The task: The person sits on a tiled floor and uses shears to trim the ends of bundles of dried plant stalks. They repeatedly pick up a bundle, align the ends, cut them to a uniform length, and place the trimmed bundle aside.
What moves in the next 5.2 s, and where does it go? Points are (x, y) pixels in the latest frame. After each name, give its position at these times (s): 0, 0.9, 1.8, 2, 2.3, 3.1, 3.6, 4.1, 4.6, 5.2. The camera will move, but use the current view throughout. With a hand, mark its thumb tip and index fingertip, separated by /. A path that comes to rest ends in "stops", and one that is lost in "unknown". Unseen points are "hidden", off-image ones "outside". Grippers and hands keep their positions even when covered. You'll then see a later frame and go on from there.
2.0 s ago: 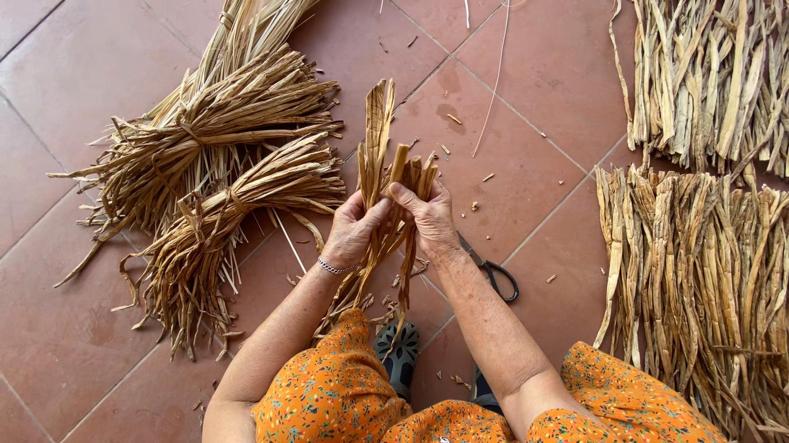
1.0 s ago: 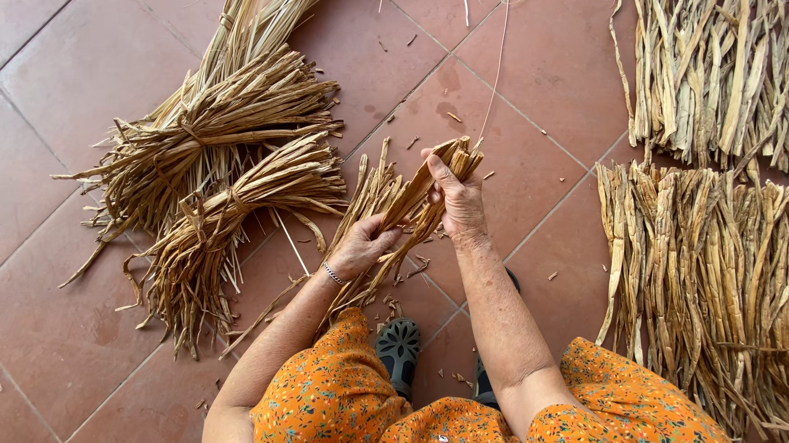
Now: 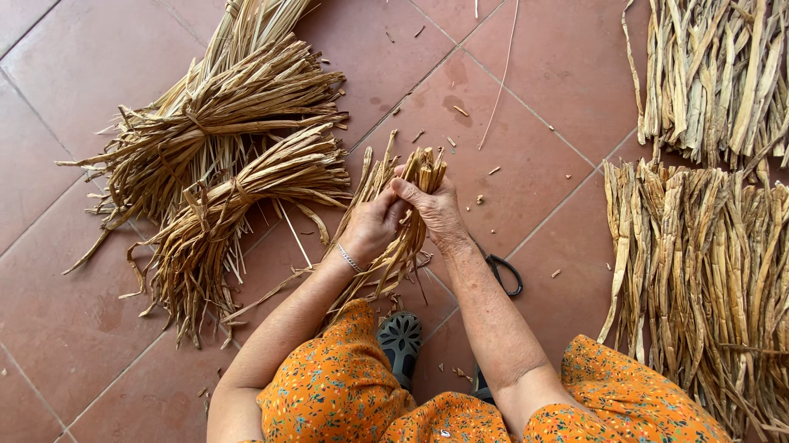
small bunch of dried stalks: (407, 215) (383, 212) (304, 131) (297, 128) (331, 166) (347, 137) (435, 184) (434, 159) (415, 137) (399, 135)
black-handled shears: (496, 266) (496, 266) (496, 266) (496, 266) (496, 266) (496, 266) (496, 266) (496, 266) (468, 264) (476, 266)
left hand: (403, 204)/(406, 194) (401, 220)/(396, 215) (337, 126)/(343, 126) (318, 97)/(326, 97) (283, 47)/(292, 43) (242, 114)/(259, 106) (447, 198)/(449, 150) (433, 171)/(432, 172) (414, 150)/(415, 158) (409, 148)/(412, 146)
right hand: (401, 181)/(400, 172) (390, 173)/(383, 154) (318, 192)/(323, 120) (330, 210)/(328, 138) (331, 205)/(326, 180) (498, 148)/(501, 143) (484, 184)/(488, 182) (561, 143)/(579, 109) (475, 304)/(478, 281) (469, 278)/(482, 250)

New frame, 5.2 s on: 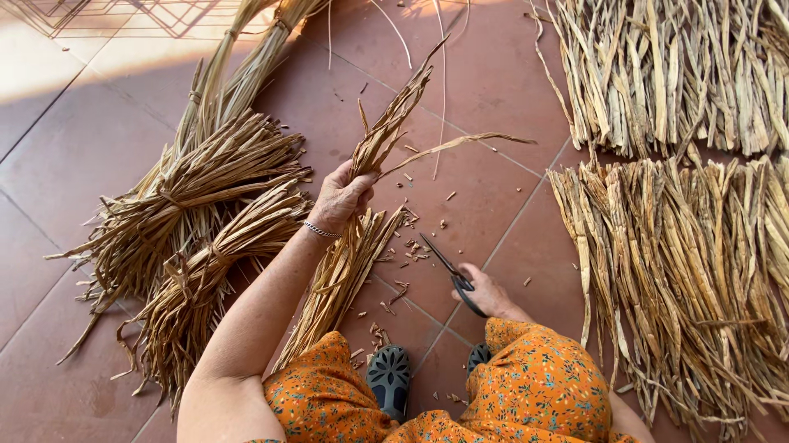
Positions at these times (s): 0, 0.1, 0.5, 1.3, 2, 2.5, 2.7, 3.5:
small bunch of dried stalks: (364, 164) (359, 162) (353, 163) (361, 165) (386, 172) (382, 168) (385, 170) (388, 174)
black-handled shears: (455, 274) (455, 266) (459, 193) (455, 198) (452, 191) (497, 188) (501, 190) (519, 180)
left hand: (374, 173)/(377, 172) (371, 171)/(370, 167) (369, 166)/(367, 163) (378, 173)/(377, 173) (396, 180)/(396, 181) (389, 175)/(395, 173) (392, 178)/(398, 176) (393, 184)/(397, 187)
right hand: (454, 289)/(462, 262) (455, 289)/(461, 265) (456, 223)/(473, 187) (446, 224)/(460, 192) (443, 221)/(461, 183) (481, 212)/(493, 181) (485, 210)/(497, 180) (515, 199)/(499, 193)

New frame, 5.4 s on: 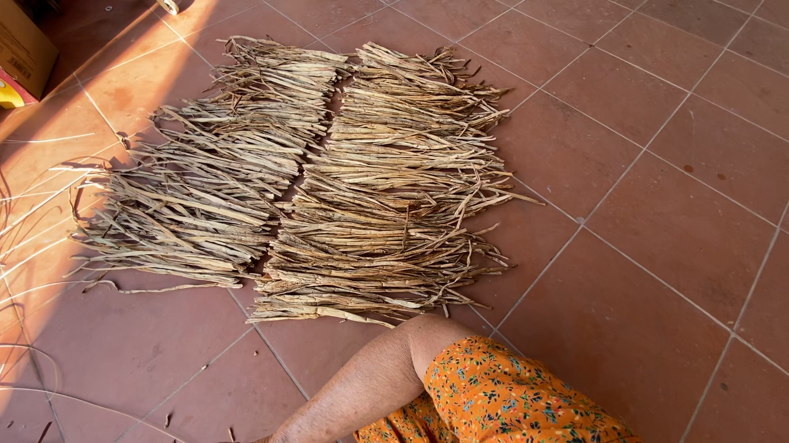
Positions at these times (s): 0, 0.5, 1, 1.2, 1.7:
black-handled shears: hidden hidden outside (180, 441) outside

